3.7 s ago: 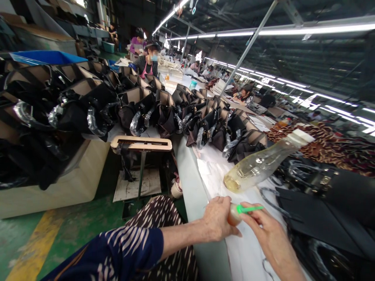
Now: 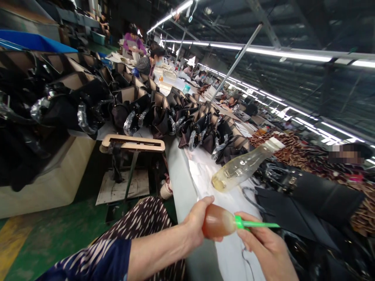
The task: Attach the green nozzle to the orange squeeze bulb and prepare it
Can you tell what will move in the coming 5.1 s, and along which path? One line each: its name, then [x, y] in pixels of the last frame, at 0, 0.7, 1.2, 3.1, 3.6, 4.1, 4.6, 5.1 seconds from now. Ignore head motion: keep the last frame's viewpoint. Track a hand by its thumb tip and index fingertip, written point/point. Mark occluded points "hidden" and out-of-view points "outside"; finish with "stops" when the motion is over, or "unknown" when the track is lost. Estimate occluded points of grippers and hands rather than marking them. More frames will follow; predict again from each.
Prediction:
green nozzle: [253, 224] [244, 215] [248, 218] [247, 221] [244, 217] [240, 208] [241, 209] [240, 201]
orange squeeze bulb: [219, 222] [215, 221] [217, 220] hidden [214, 222] [212, 214] [213, 212] [213, 205]
right hand: [238, 228]/[236, 218] [237, 217]/[238, 233] [239, 226]/[237, 223] [239, 226]/[227, 214] [235, 225]/[230, 213] [230, 212]/[229, 210] [232, 211]/[231, 216] [226, 201]/[229, 216]

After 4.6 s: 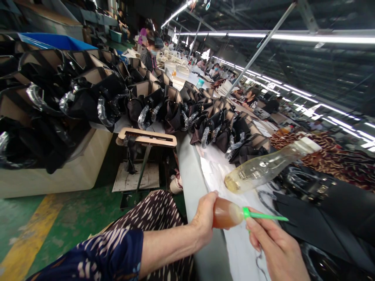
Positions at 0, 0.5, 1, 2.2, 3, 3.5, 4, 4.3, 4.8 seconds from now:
green nozzle: [261, 215] [259, 206] [254, 209] [256, 209] [265, 229] [265, 226] [270, 219] [264, 221] [271, 232]
orange squeeze bulb: [227, 214] [228, 206] [225, 216] [225, 211] [229, 235] [230, 216] [230, 221] [228, 225] [232, 238]
left hand: [213, 192]/[220, 200] [215, 187]/[217, 197] [218, 193]/[231, 207] [214, 189]/[222, 198] [230, 216]/[241, 234] [220, 193]/[221, 206] [214, 192]/[231, 208] [218, 201]/[234, 215] [223, 215]/[242, 234]
right hand: [250, 216]/[248, 221] [242, 204]/[245, 221] [252, 222]/[248, 214] [243, 206]/[243, 214] [252, 235]/[246, 224] [247, 213]/[247, 216] [257, 228]/[254, 218] [251, 226]/[248, 217] [256, 239]/[250, 226]

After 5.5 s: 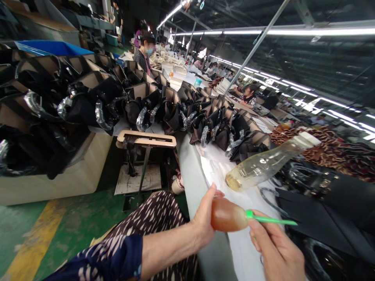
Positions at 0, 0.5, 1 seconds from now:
green nozzle: [267, 219] [271, 232] [270, 228]
orange squeeze bulb: [228, 215] [231, 227] [231, 227]
left hand: [213, 185]/[221, 198] [220, 203]/[231, 215] [217, 192]/[229, 208]
right hand: [252, 219]/[249, 216] [252, 235]/[251, 225] [255, 232]/[251, 222]

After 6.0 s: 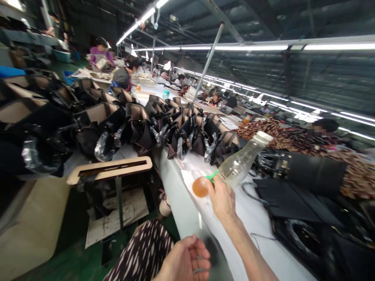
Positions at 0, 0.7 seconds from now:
green nozzle: [212, 176] [286, 202]
orange squeeze bulb: [200, 187] [264, 210]
left hand: [198, 234]/[204, 247] [210, 249]/[211, 268]
right hand: [208, 180]/[211, 186] [273, 202]/[275, 211]

